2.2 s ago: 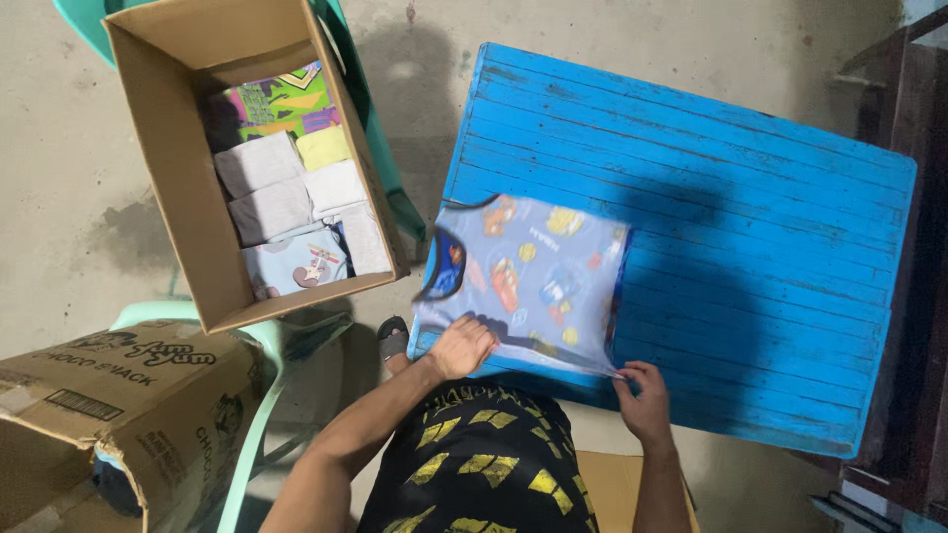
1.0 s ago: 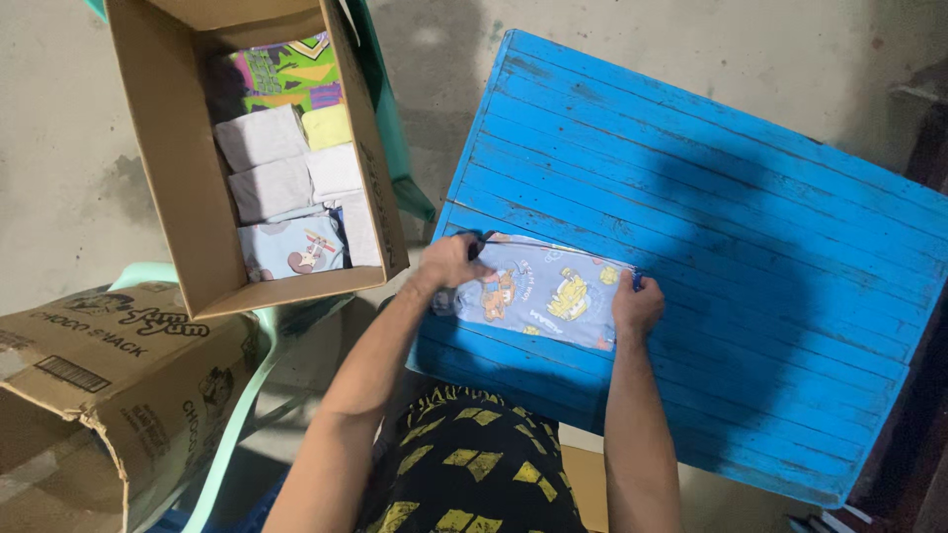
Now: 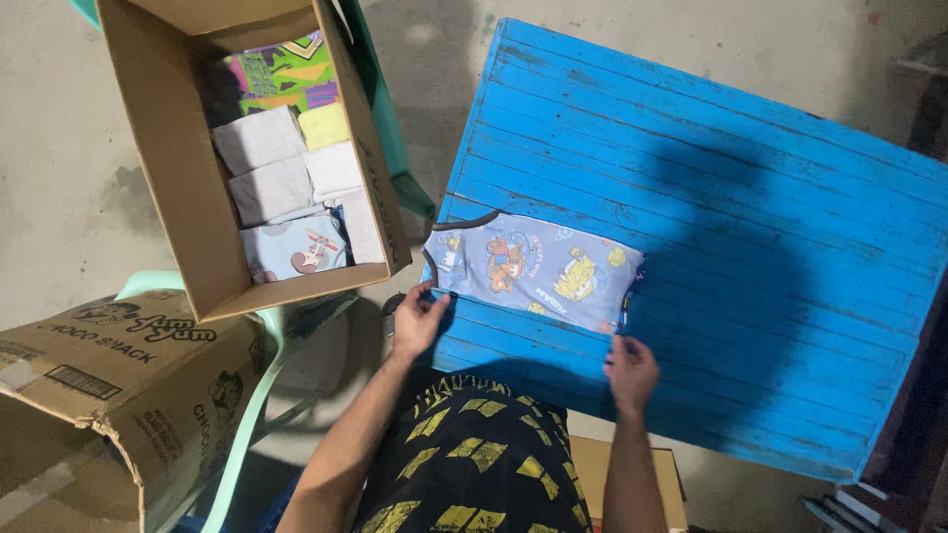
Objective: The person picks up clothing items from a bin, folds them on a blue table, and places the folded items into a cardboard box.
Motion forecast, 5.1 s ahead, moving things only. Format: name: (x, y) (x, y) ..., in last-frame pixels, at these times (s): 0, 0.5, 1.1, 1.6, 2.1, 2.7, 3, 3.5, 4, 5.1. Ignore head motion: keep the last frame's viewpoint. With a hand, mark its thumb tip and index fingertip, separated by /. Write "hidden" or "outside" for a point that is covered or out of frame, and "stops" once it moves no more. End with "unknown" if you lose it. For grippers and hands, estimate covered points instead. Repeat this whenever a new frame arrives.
light blue cartoon-print tank top: (535, 272) (539, 286) (536, 303) (530, 312) (534, 288) (517, 284) (490, 294) (499, 294) (502, 300) (514, 295)
left hand: (444, 301)/(428, 288) (432, 297)/(426, 303) (514, 322)/(531, 296) (501, 338)/(492, 282) (475, 371)/(482, 334) (433, 341)/(441, 316) (413, 364)/(446, 348) (473, 302)/(467, 311) (479, 318)/(477, 310) (480, 331)/(481, 314)
right hand: (618, 338)/(624, 338) (629, 335)/(628, 339) (538, 313)/(546, 291) (577, 325)/(602, 303) (574, 267)/(587, 246) (426, 356)/(449, 326) (459, 368)/(457, 351) (484, 330)/(481, 330) (487, 316)/(503, 293) (495, 310)/(504, 303)

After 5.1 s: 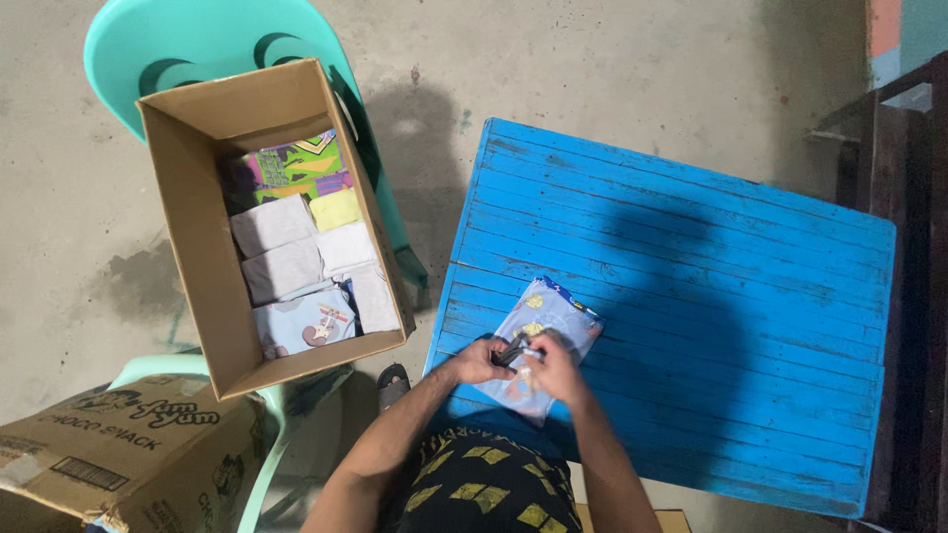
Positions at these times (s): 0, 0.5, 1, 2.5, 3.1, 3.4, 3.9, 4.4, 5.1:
light blue cartoon-print tank top: (542, 341) (534, 342) (533, 339) (530, 361) (527, 362) (523, 360) (519, 361) (531, 357) (519, 350)
left hand: (513, 378)/(511, 362) (502, 353)/(493, 339) (494, 336)/(489, 341) (488, 346)/(480, 345) (489, 351)/(484, 333) (526, 397)/(535, 367) (523, 430)/(530, 373) (504, 399)/(514, 360) (521, 392)/(532, 364)
right hand: (526, 357)/(534, 349) (545, 299)/(551, 291) (545, 312)/(566, 300) (560, 383)/(557, 396) (574, 347)/(571, 363) (564, 354)/(565, 358) (573, 353)/(582, 353) (502, 397)/(525, 365) (518, 418)/(519, 394)

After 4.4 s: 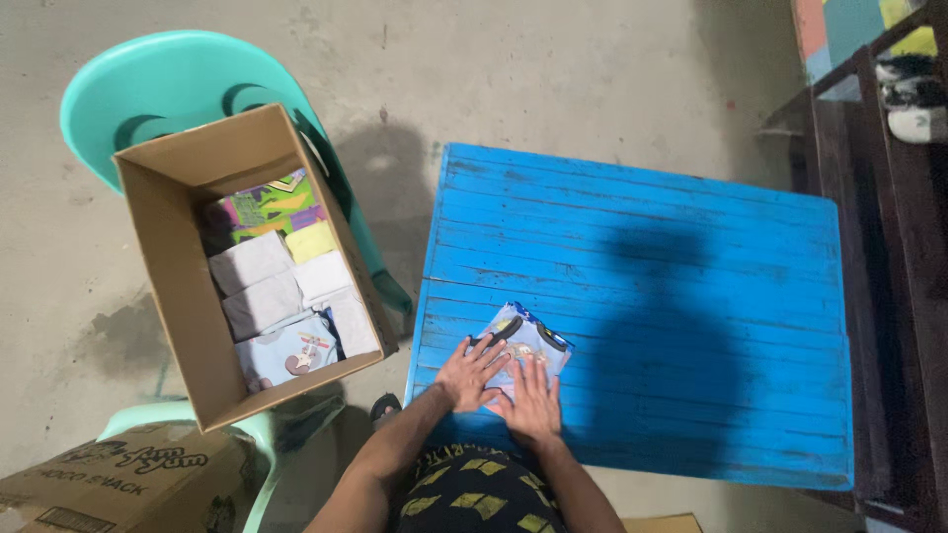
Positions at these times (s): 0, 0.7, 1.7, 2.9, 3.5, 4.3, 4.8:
light blue cartoon-print tank top: (521, 351) (509, 345) (498, 351) (498, 351) (497, 358) (503, 364) (534, 345)
left hand: (498, 394)/(505, 356) (513, 386)/(523, 357) (526, 315)/(525, 305) (532, 374)/(529, 324) (462, 434)/(478, 380) (464, 376)/(467, 364) (503, 319)/(491, 315)
right hand: (496, 393)/(516, 360) (513, 413)/(512, 389) (509, 423)/(510, 395) (537, 346)/(546, 355) (498, 434)/(500, 412) (522, 410)/(526, 400) (566, 343)/(572, 350)

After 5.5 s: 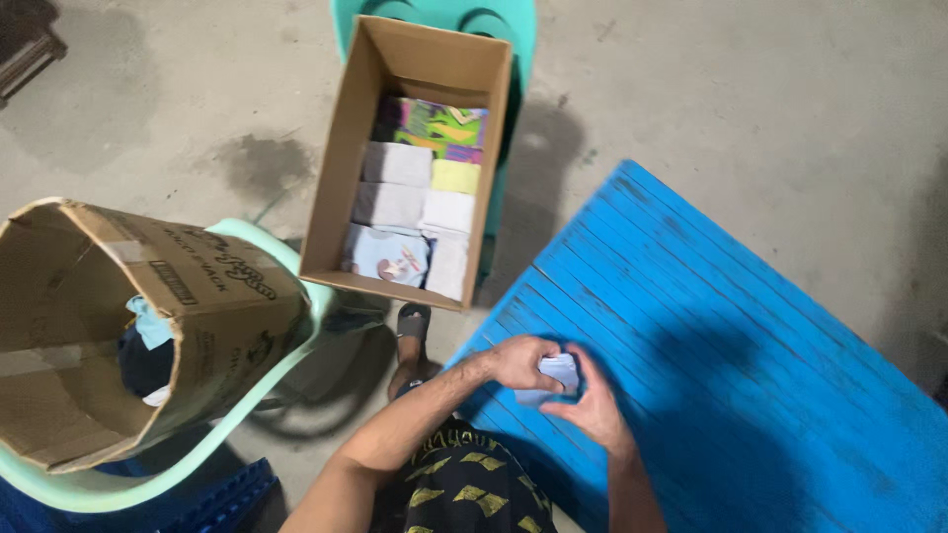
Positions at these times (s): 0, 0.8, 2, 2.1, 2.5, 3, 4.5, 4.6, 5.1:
light blue cartoon-print tank top: (551, 378) (435, 153) (453, 153) (455, 155) (456, 152) (450, 137) stops
white T-shirt with bear print: (157, 395) (157, 395) (157, 395) (157, 395) (157, 395) (157, 395) (157, 395) (157, 395) (183, 380)
left hand: (558, 389)/(551, 365) (375, 218)/(381, 223) (447, 185)/(441, 188) (445, 194)/(439, 197) (477, 209)/(490, 194) (477, 215)/(481, 187) (180, 417)/(175, 409) (136, 422)/(135, 413) (70, 414)/(62, 401)
right hand: (548, 399)/(574, 351) (466, 165)/(460, 170) (444, 251)/(449, 247) (451, 250)/(452, 242) (435, 276)/(441, 267) (424, 279)/(434, 280) (246, 388)/(239, 373) (172, 379)/(165, 368) (208, 356)/(221, 352)

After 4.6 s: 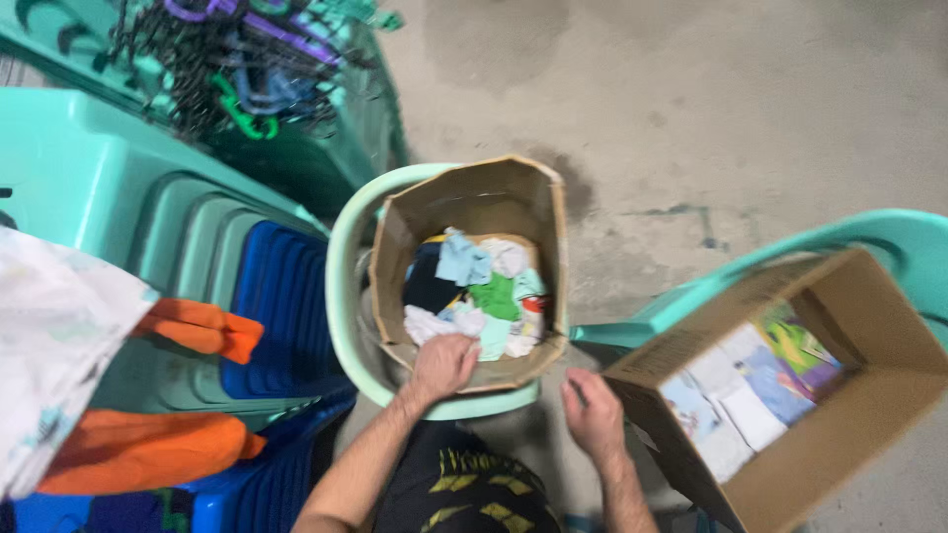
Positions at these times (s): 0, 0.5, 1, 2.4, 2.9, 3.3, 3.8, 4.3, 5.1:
white T-shirt with bear print: (425, 324) (454, 308) (481, 294) (458, 266) (468, 258) (461, 261) (453, 257) (455, 239) (430, 236)
left hand: (476, 355)/(477, 345) (418, 282)/(419, 265) (429, 261)/(427, 257) (453, 279)/(453, 258) (468, 293)/(464, 265) (490, 311)/(481, 266) (488, 287)/(475, 279) (433, 239)/(449, 234) (402, 180)/(398, 176)
right hand: (565, 387)/(568, 375) (460, 293)/(464, 296) (487, 295)/(483, 296) (521, 254)/(518, 251) (555, 267)/(504, 251) (557, 271)/(504, 257) (533, 267)/(476, 270) (512, 256)/(542, 224) (487, 265)/(493, 256)

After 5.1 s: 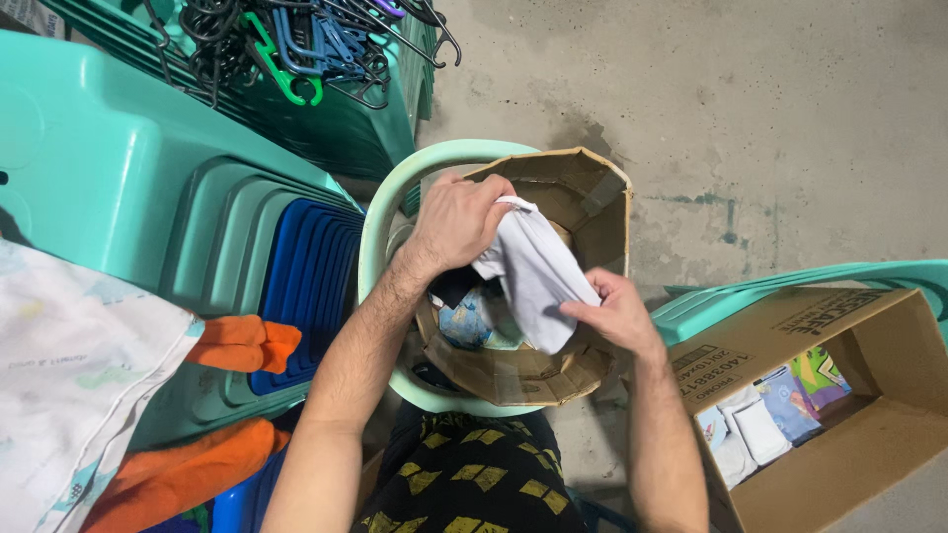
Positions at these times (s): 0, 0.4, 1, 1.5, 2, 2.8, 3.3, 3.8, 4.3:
white T-shirt with bear print: (536, 272) (556, 286) (601, 423) (629, 489) outside outside outside outside outside
left hand: (511, 205)/(504, 198) (544, 343)/(520, 339) (682, 445)/(674, 417) outside outside outside outside outside outside
right hand: (575, 297)/(579, 285) (659, 281)/(664, 272) (644, 443)/(678, 418) outside outside outside outside outside outside

